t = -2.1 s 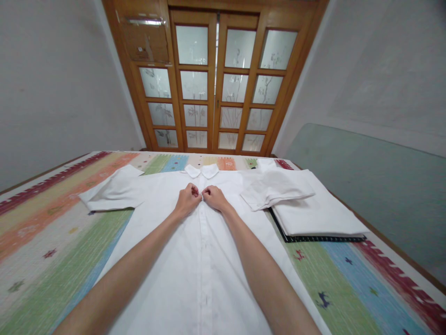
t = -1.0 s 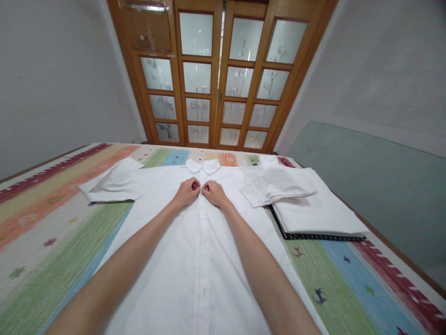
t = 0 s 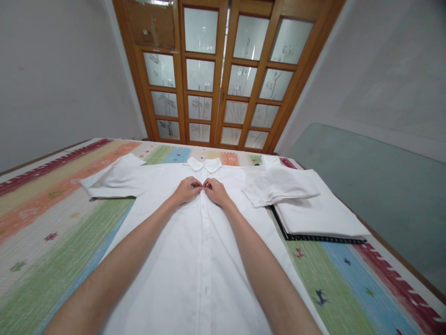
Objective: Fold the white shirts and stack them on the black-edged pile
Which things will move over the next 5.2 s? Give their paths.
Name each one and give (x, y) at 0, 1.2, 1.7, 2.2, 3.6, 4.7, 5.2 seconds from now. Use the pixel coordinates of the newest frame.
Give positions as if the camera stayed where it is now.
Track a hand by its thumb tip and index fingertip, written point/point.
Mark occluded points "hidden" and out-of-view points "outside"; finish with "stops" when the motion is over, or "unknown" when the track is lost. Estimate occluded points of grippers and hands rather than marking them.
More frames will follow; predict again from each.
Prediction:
white button-up shirt: (204, 233) (204, 232) (204, 231) (204, 231) (203, 242) stops
left hand: (201, 188)/(203, 189) (198, 188)/(201, 188) (200, 189)/(200, 186) (199, 191)/(203, 191) (197, 203)/(201, 192) (197, 209)/(203, 204) (198, 210)/(203, 209)
right hand: (206, 188)/(203, 188) (208, 187)/(203, 187) (209, 188)/(205, 189) (210, 189)/(205, 190) (202, 211)/(203, 197) (205, 199)/(205, 205) (206, 201)/(204, 206)

